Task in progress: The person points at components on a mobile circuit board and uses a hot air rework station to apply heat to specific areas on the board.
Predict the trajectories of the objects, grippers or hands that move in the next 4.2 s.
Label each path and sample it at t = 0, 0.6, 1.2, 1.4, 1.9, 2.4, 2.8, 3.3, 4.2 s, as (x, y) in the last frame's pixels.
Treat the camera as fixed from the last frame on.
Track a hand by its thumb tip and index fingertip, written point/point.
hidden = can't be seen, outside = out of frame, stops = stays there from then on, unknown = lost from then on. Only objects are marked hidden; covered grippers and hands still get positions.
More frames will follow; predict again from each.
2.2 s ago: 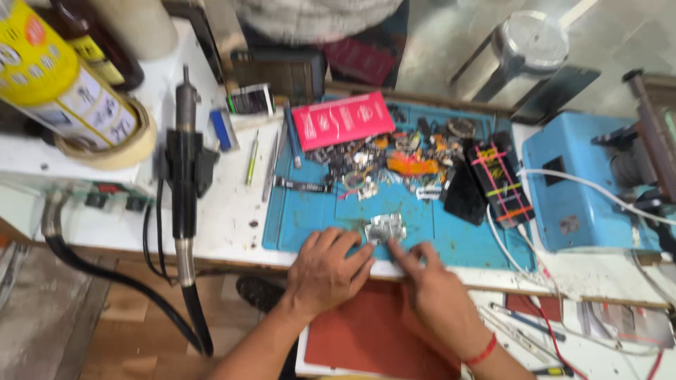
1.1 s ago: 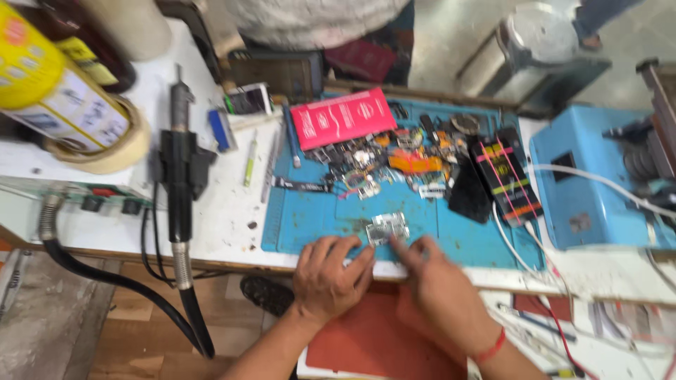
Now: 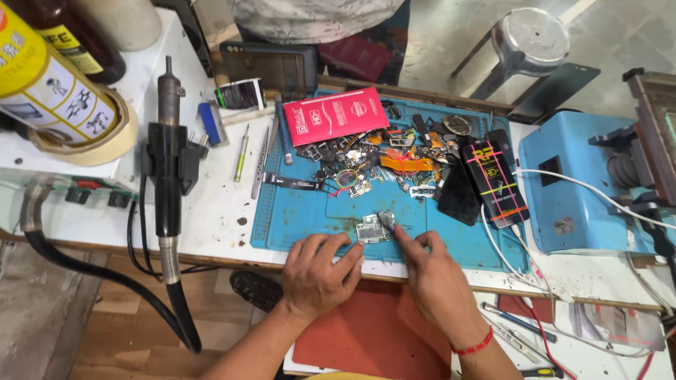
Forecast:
purple and teal toothbrush: (391, 224) (382, 237) (387, 232) (396, 224) (391, 233) (386, 246) (396, 222) (389, 238) (391, 236)
right hand: (410, 259)/(398, 227) (399, 271)/(383, 231) (409, 264)/(389, 228) (418, 260)/(404, 224) (415, 279)/(397, 232) (403, 285)/(386, 243) (421, 262)/(408, 224) (411, 285)/(390, 235) (416, 273)/(393, 236)

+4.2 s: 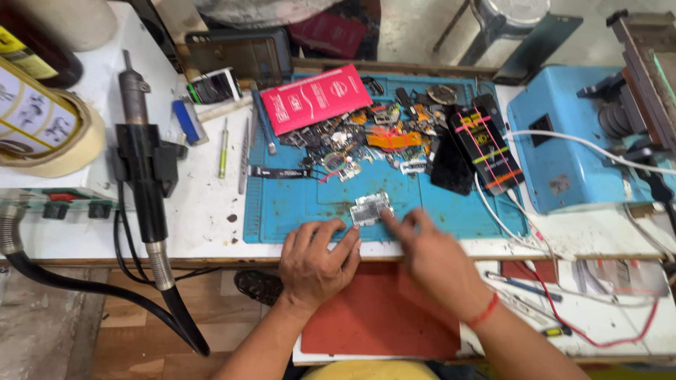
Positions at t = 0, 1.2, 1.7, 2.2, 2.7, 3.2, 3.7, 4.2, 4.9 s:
purple and teal toothbrush: (383, 213) (369, 223) (364, 222) (358, 220) (380, 212) (374, 225) (381, 208) stops
left hand: (356, 241)/(355, 229) (355, 239)/(354, 228) (356, 241)/(355, 230) (357, 241)/(355, 228) (356, 245)/(356, 233) (367, 236)/(359, 204) (362, 231)/(347, 214) (357, 239)/(355, 223) (357, 243)/(353, 230)
right hand: (411, 247)/(385, 213) (398, 258)/(374, 228) (399, 260)/(372, 223) (394, 251)/(367, 218) (400, 240)/(378, 204) (400, 261)/(381, 227) (404, 240)/(385, 209) (407, 241)/(382, 199) (407, 248)/(383, 202)

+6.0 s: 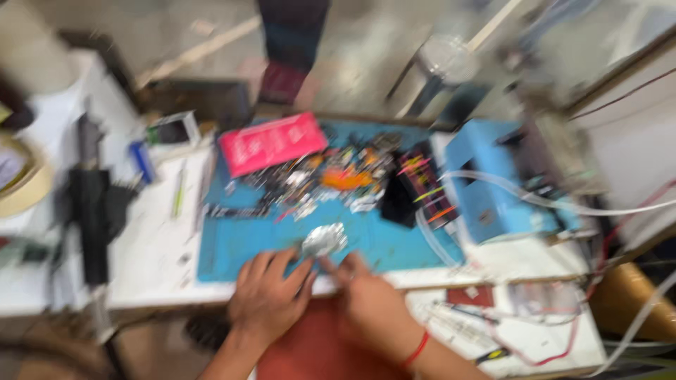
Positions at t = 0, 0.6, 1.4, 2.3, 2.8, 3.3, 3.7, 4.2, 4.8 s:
purple and teal toothbrush: (320, 259) (332, 254) (330, 235) (322, 243) (322, 249) (319, 257) (320, 258) (321, 240) (340, 321)
left hand: (311, 277)/(307, 264) (310, 285)/(305, 267) (309, 289)/(305, 274) (308, 288)/(303, 274) (307, 286)/(302, 275) (308, 285)/(302, 273) (307, 284)/(301, 272) (307, 288)/(300, 277) (61, 332)/(101, 297)
right hand: (346, 293)/(321, 256) (354, 288)/(330, 248) (360, 263)/(339, 231) (365, 254)/(331, 237) (360, 250)/(323, 247) (357, 255)/(320, 255) (356, 254)/(320, 254) (359, 242)/(325, 234) (359, 325)/(347, 306)

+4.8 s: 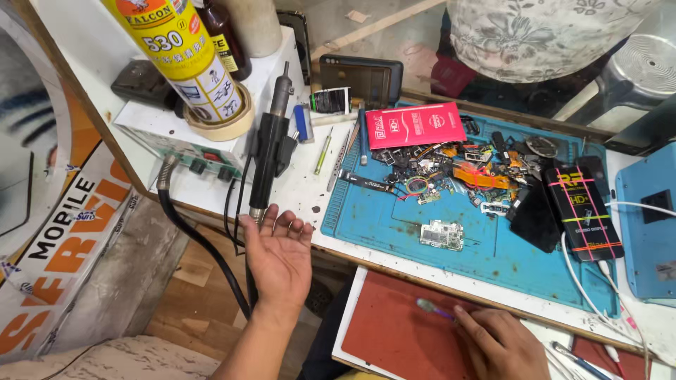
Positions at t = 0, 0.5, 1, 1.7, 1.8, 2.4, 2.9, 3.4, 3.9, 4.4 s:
purple and teal toothbrush: (448, 315) (440, 327) (452, 329) stops
black hot air gun with hose: (267, 154) (281, 137) (399, 282) (355, 227) (362, 239) (346, 225) (357, 236) (357, 235) (359, 232) (365, 237)
left hand: (251, 220)/(275, 208) (254, 174)/(273, 176) (353, 275)/(357, 260) (380, 216)/(394, 221) (383, 221)/(398, 225) (373, 211)/(386, 219) (383, 224)/(393, 227) (385, 219)/(395, 224) (390, 221)/(400, 225) (399, 229)/(406, 223)
right hand: (462, 330)/(457, 305) (453, 339)/(462, 308) (439, 314)/(447, 270) (442, 264)/(453, 229) (446, 262)/(452, 228) (460, 256)/(456, 224) (453, 261)/(450, 228) (452, 256)/(453, 228) stops

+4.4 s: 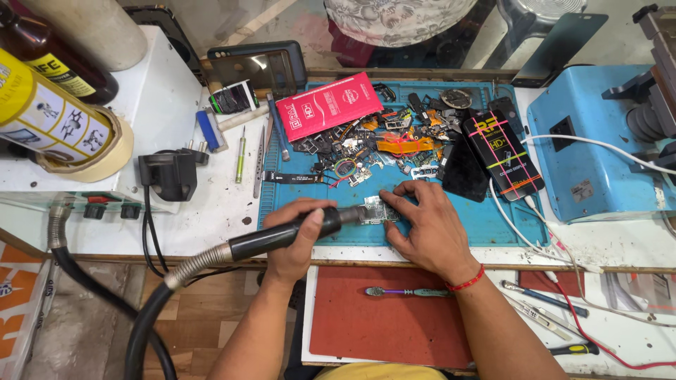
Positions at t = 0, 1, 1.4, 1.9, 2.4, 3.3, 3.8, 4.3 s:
right hand: (389, 225)/(384, 193) (387, 222)/(387, 185) (388, 222)/(388, 179) (387, 222)/(387, 181) (387, 224)/(381, 190) (387, 226)/(376, 193) (394, 223)/(382, 190) (394, 223)/(383, 192)

